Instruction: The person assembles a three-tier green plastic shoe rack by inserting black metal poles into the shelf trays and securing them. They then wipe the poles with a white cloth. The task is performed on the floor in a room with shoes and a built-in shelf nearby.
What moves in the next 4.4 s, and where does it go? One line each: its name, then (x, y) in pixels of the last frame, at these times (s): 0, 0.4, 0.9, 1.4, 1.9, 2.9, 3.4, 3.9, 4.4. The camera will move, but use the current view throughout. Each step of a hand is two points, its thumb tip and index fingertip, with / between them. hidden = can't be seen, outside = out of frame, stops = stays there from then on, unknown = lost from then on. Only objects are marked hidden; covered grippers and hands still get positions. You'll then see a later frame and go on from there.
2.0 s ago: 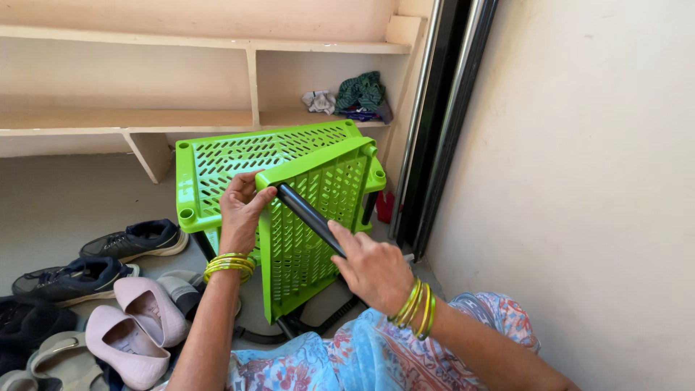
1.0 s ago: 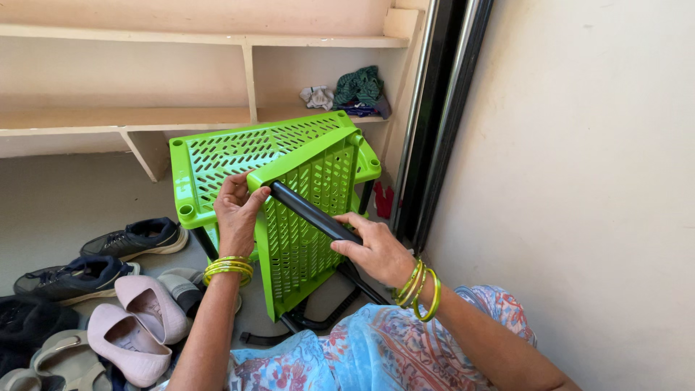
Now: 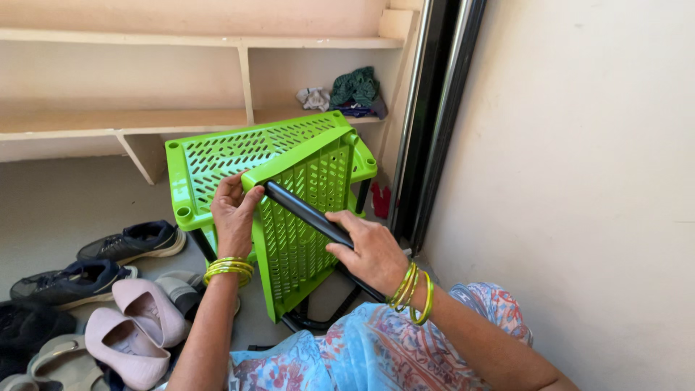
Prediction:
green plastic shelf tray: (303, 224) (302, 222) (292, 209) (295, 198) (291, 188) (283, 218) (288, 227) (294, 236) (255, 246)
black metal pole: (312, 217) (305, 216) (296, 216) (263, 242) (259, 244) (249, 249) (241, 273) (226, 303) (228, 327)
black metal pole: hidden hidden hidden (334, 340) (334, 340) (331, 286) (391, 191) (370, 183) (372, 202)
black metal pole: (364, 286) (365, 283) (366, 279) (333, 266) (335, 245) (352, 280) (361, 298) (366, 288) (358, 288)
black metal pole: (292, 325) (292, 323) (296, 314) (270, 296) (283, 273) (272, 329) (288, 333) (296, 326) (287, 341)
left hand: (260, 187)/(248, 174) (254, 185)/(244, 173) (245, 179)/(228, 170) (236, 172)/(223, 161) (233, 174)/(219, 164) (216, 184)/(207, 171) (213, 204)/(206, 188) (258, 219)/(234, 200) (244, 193)/(227, 185)
right hand: (326, 246)/(327, 210) (331, 250)/(327, 216) (355, 239)/(327, 222) (333, 370)/(329, 363) (325, 389)/(326, 386) (346, 305)/(333, 295) (377, 215)/(372, 194) (356, 203)/(351, 168) (374, 218)/(371, 197)

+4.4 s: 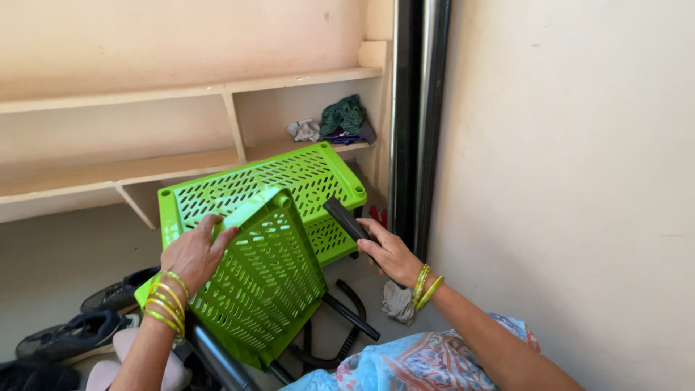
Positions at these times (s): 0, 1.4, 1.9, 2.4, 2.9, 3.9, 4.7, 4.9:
green plastic shelf tray: (248, 280) (280, 277) (275, 279) (263, 280) stops
black metal pole: (223, 364) (289, 375) (286, 371) (282, 366) (265, 365) stops
black metal pole: (356, 230) (348, 228) (340, 226) (332, 223) stops
black metal pole: (351, 316) (349, 308) (346, 313) (338, 298) (345, 308) stops
left hand: (234, 230)/(219, 224) (280, 246)/(256, 247) (271, 241)/(249, 237) (264, 243)/(233, 244) (260, 241)/(227, 231) (266, 245)/(232, 237) (269, 249)/(230, 239) (269, 244)/(234, 234)
right hand: (360, 245)/(357, 224) (355, 239)/(356, 218) (354, 252)/(347, 211) (363, 248)/(357, 220) (355, 250)/(352, 221) (360, 237)/(358, 230) (358, 237)/(352, 231) (356, 254)/(358, 224)

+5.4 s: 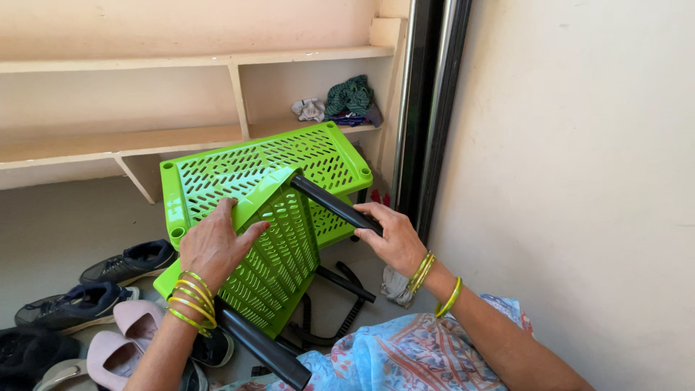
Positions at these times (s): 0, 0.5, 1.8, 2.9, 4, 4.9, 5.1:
green plastic shelf tray: (264, 258) (265, 258) (258, 256) (257, 248) (229, 232) (222, 224) (224, 225)
black metal pole: (262, 344) (262, 347) (265, 310) (248, 307) (184, 317) (218, 298) (227, 296)
black metal pole: (338, 206) (340, 210) (348, 195) (343, 191) (293, 182) (305, 175) (307, 174)
black metal pole: (345, 283) (345, 284) hidden (332, 277) (342, 272) (302, 264) (296, 263)
black metal pole: hidden hidden (278, 356) hidden (279, 318) (281, 337) (270, 337)
left hand: (267, 224)/(231, 207) (270, 225)/(232, 216) (216, 233)/(218, 235) (232, 241)/(221, 226) (171, 230)/(163, 217) (186, 219)/(173, 209) (191, 219)/(177, 208)
right hand: (355, 233)/(355, 205) (353, 237)/(355, 210) (299, 389)/(290, 325) (287, 353)/(275, 316) (357, 283)/(353, 270) (269, 355)/(272, 344) (302, 344)/(311, 358)

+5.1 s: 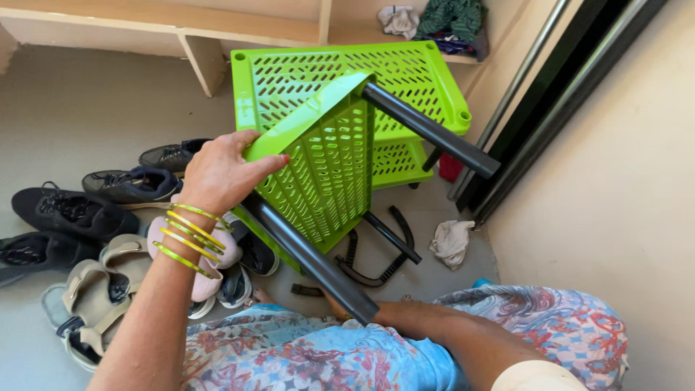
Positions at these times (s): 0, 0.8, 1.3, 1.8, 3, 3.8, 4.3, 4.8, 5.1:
green plastic shelf tray: (315, 174) (329, 202) (335, 205) (338, 214) (328, 211) (323, 219) (341, 229) (337, 229) (341, 235)
black metal pole: (309, 257) (338, 270) (339, 310) (332, 286) (326, 278) (317, 255) (314, 292) (335, 308) (340, 306)
black metal pole: (430, 129) (451, 139) (449, 135) (446, 132) (427, 122) (425, 131) (444, 160) (436, 161) (450, 165)
black metal pole: (392, 237) (414, 268) (438, 285) (452, 294) (455, 295) (439, 286) (449, 298) (441, 281) (445, 291)
black metal pole: (335, 299) (347, 309) hidden hidden hidden hidden hidden hidden hidden
left hand: (283, 160)/(262, 142) (301, 176)/(279, 159) (288, 165)/(279, 151) (258, 169)/(256, 160) (241, 169)/(245, 160) (283, 173)/(252, 169) (322, 174)/(290, 147) (331, 167)/(304, 150) (335, 170)/(309, 151)
right hand: (372, 318)/(373, 329) (331, 281)/(332, 279) (353, 387)/(357, 322) (347, 322)/(340, 277) (358, 323)/(351, 263) (415, 275)/(430, 212) (470, 199)/(475, 161) (471, 182)/(461, 171) (481, 206)/(486, 169)

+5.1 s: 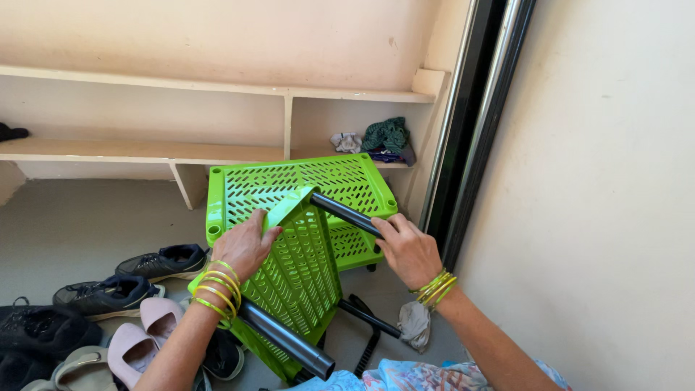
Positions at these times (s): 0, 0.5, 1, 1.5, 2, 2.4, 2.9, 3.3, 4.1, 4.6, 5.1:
black metal pole: (285, 339) (301, 351) (292, 351) (285, 344) (292, 348) (286, 345) (278, 338) (287, 344) (282, 343) stops
right hand: (377, 244)/(374, 218) (387, 225)/(382, 220) (381, 238)/(379, 218) (381, 248)/(375, 219) (381, 235)/(378, 219) (379, 239)/(377, 221) (381, 250)/(373, 221) (385, 231)/(381, 221) (381, 242)/(381, 218) (380, 239)/(378, 224) (375, 244)/(375, 217)

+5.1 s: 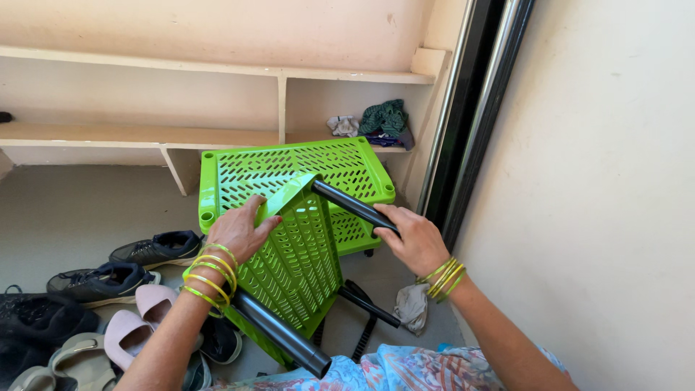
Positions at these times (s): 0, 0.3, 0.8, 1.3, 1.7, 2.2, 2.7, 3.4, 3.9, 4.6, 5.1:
black metal pole: (280, 332) (277, 335) (273, 335) (263, 340) (248, 337) (266, 340) (272, 328) (266, 340) (277, 345) (277, 339) (284, 342)
black metal pole: (356, 206) (359, 208) (360, 209) (353, 218) (361, 221) (358, 217) (370, 212) (364, 217) stops
black metal pole: (369, 306) (371, 308) (371, 309) (373, 311) (380, 324) (375, 318) (373, 313) (377, 322) (373, 315) (372, 312) (369, 311)
left hand: (278, 218)/(260, 201) (278, 219)/(260, 204) (278, 218)/(261, 200) (276, 214)/(260, 202) (275, 216)/(262, 204) (280, 216)/(262, 204) (283, 212)/(267, 202) (287, 217)/(272, 203) (289, 219)/(273, 207) (287, 217)/(270, 202) (290, 229)/(270, 207)
right hand: (375, 232)/(376, 204) (380, 231)/(374, 211) (375, 235)/(374, 204) (374, 249)/(364, 210) (378, 242)/(366, 211) (373, 245)/(366, 210) (312, 387)/(275, 357) (355, 274)/(350, 228) (382, 236)/(373, 211) (383, 241)/(379, 211) (378, 238)/(377, 208)

